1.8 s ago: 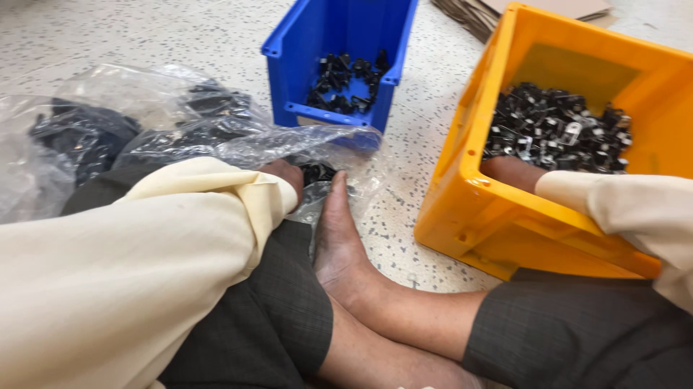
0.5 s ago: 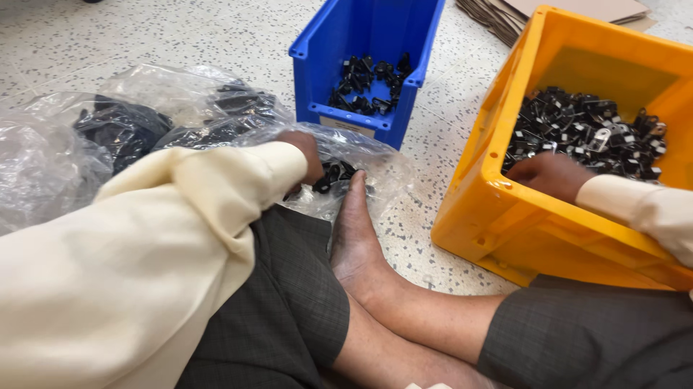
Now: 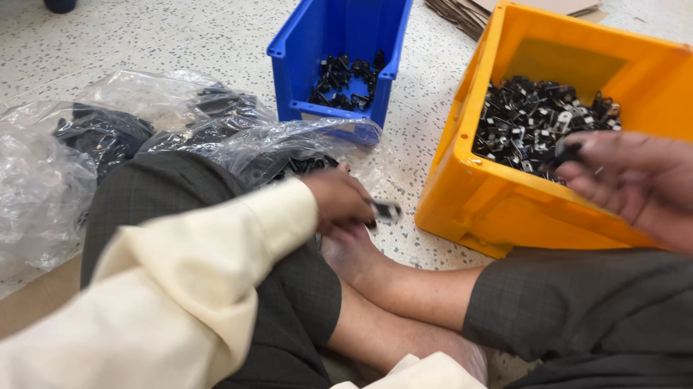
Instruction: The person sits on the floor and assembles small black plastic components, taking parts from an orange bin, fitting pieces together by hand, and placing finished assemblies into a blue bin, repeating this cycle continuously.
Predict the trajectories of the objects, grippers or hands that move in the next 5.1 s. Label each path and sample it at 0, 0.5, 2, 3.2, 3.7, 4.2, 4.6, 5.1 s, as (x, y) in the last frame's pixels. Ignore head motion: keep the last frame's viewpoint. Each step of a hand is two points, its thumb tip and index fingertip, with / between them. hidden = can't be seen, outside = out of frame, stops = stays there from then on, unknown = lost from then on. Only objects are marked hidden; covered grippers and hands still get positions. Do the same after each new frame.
black metal clip bracket: (567, 151) (486, 246) (476, 263) (472, 249) (456, 253) (447, 259) (443, 253) (447, 265)
black plastic pad with hole: (384, 211) (388, 253) (460, 273) (458, 244) (446, 251) (435, 260) (437, 256) (441, 269)
left hand: (373, 212)/(372, 209) (374, 252)/(377, 240) (444, 256)/(441, 256) (446, 256)/(448, 231) (450, 263)/(431, 243) (442, 284)/(429, 253) (444, 272)/(430, 240) (445, 285)/(435, 250)
right hand: (582, 146)/(563, 151) (510, 245)/(496, 241) (475, 277)/(485, 253) (470, 262)/(479, 250) (469, 265)/(467, 257) (455, 265)/(457, 256) (473, 260)/(452, 268) (467, 267)/(450, 280)

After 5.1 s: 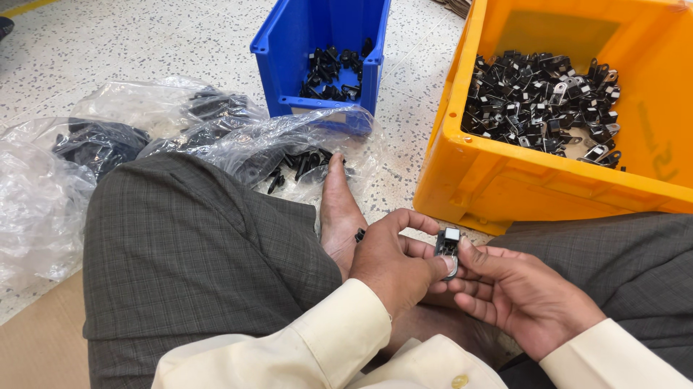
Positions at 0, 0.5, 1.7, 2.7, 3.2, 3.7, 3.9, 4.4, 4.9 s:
black metal clip bracket: (449, 247) (443, 252) (435, 238) (438, 240) (449, 244) (445, 242) (444, 242) (438, 239) hidden
black plastic pad with hole: (360, 234) (361, 234) (360, 235) (362, 234) (362, 234) (367, 237) (367, 237) (383, 244) (391, 247)
left hand: (449, 267)/(437, 233) (435, 268)/(426, 235) (439, 255)/(433, 222) (436, 240)/(417, 231) (442, 243)/(435, 234) (428, 236)/(425, 245) (430, 235)/(428, 248) (371, 213)/(373, 208) (379, 238)/(388, 218)
right hand: (470, 248)/(454, 262) (464, 253)/(457, 258) (455, 258)/(457, 258) (469, 246)/(461, 249) (461, 247)/(453, 252) (459, 247)/(450, 239) (462, 248)/(451, 241) (458, 223)/(449, 228) (502, 80)/(498, 81)

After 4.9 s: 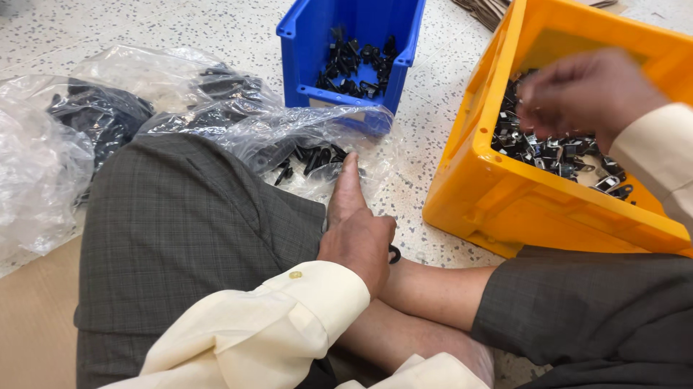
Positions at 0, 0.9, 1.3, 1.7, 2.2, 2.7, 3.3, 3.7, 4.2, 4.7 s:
black plastic pad with hole: (393, 254) (395, 243) (430, 256) (423, 272) (417, 293) (425, 279) (439, 280) (445, 261) (437, 251) (432, 251)
black metal clip bracket: hidden hidden (533, 217) (502, 247) (463, 285) (468, 267) (451, 273) (453, 263) (446, 252) (439, 255)
left hand: (382, 244)/(394, 224) (394, 240)/(388, 228) (426, 246)/(423, 230) (421, 262)/(412, 253) (413, 282)/(405, 271) (422, 267)/(415, 263) (424, 257)/(426, 266) (434, 265)/(436, 253) (433, 266)/(446, 239) (427, 254)/(424, 229)
right hand: (526, 98)/(521, 99) (553, 123)/(550, 123) (562, 218)/(539, 217) (470, 277)/(470, 256) (462, 287)/(464, 261) (469, 281)/(473, 261) (447, 282)/(462, 263) (451, 273)/(458, 255) (456, 261)/(452, 252) (452, 256)/(450, 252)

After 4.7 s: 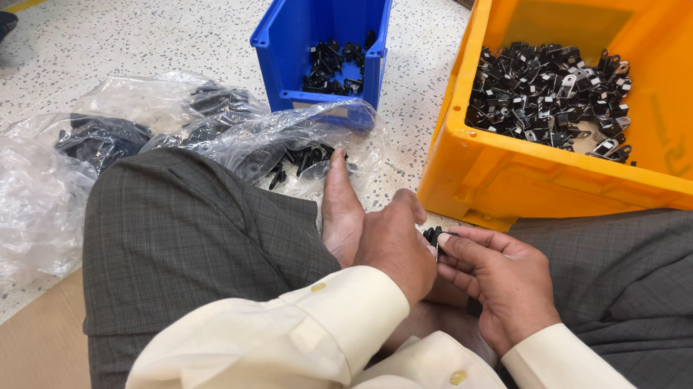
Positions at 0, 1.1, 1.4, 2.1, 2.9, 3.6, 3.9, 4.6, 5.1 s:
left hand: (423, 238)/(417, 215) (444, 261)/(433, 228) (428, 256)/(429, 224) (433, 255)/(421, 214) (432, 252)/(426, 225) (433, 261)/(434, 227) (436, 256)/(427, 223) (435, 253)/(431, 221) (431, 254)/(416, 225)
right hand: (452, 239)/(450, 235) (462, 240)/(448, 247) (454, 242)/(447, 246) (459, 246)/(443, 252) (471, 228)/(454, 236) (454, 249)/(444, 253) (444, 258)/(443, 254) (451, 250)/(457, 248) (451, 257)/(442, 259)

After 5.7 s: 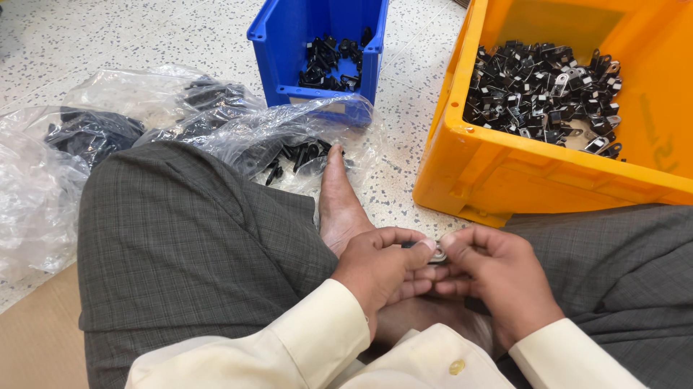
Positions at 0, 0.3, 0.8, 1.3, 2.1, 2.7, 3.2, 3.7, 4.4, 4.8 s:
black plastic pad with hole: (435, 256) (429, 254) (418, 251) (419, 252) (428, 264) (418, 261) (431, 266) (431, 259) (431, 248) (438, 260)
left hand: (430, 244)/(426, 244) (430, 242)/(430, 243) (434, 255)/(420, 242) (441, 252)/(429, 245) (444, 276)/(429, 273) (446, 270)/(423, 271) (431, 261)/(422, 276) (440, 240)/(432, 252) (423, 229)/(425, 242) (429, 242)/(428, 247)
right hand: (455, 239)/(445, 247) (451, 247)/(441, 257) (448, 254)/(457, 228) (461, 247)/(451, 248) (445, 236)/(445, 251) (441, 247)/(439, 258) (488, 205)/(472, 224) (449, 233)/(448, 230) (452, 240)/(447, 242) (447, 240)/(439, 239)

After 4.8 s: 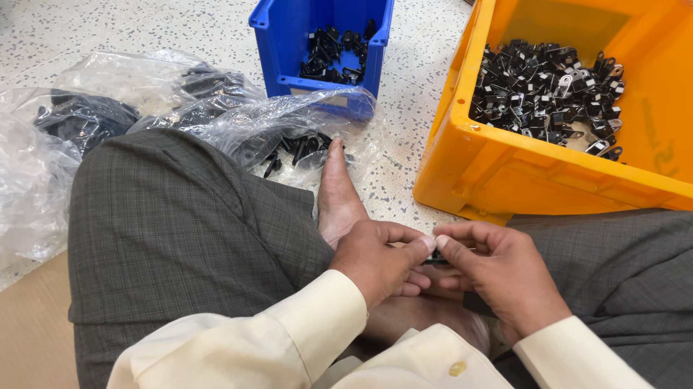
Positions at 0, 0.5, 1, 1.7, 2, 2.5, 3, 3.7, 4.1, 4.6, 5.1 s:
black plastic pad with hole: (435, 258) (435, 243) (427, 236) hidden hidden hidden hidden hidden hidden hidden hidden
black metal clip bracket: (436, 253) (439, 237) (429, 228) hidden hidden hidden hidden hidden hidden hidden hidden
black plastic pad with hole: hidden hidden hidden hidden hidden (335, 164) (401, 210) (420, 259) (418, 265) (421, 280) (442, 251)
black metal clip bracket: hidden hidden hidden hidden hidden hidden (577, 121) (517, 247) (504, 247) (494, 249) (471, 223)
left hand: (427, 240)/(426, 245) (430, 220)/(431, 241) (407, 208)/(415, 231) (291, 160)/(284, 155) (290, 162)/(283, 162) (323, 159)/(330, 158) (391, 201)/(341, 149) (413, 270)/(420, 259) (422, 274)/(419, 252) (416, 273)/(410, 260) (432, 234)/(427, 241)
right hand: (445, 238)/(437, 237) (453, 206)/(442, 224) (455, 218)/(447, 222) (473, 66)/(471, 58) (430, 129)/(422, 128) (329, 126)/(301, 131) (589, 127)/(574, 118) (527, 266)/(504, 237) (512, 259)/(494, 234) (504, 261)/(495, 235) (474, 238)/(475, 225)

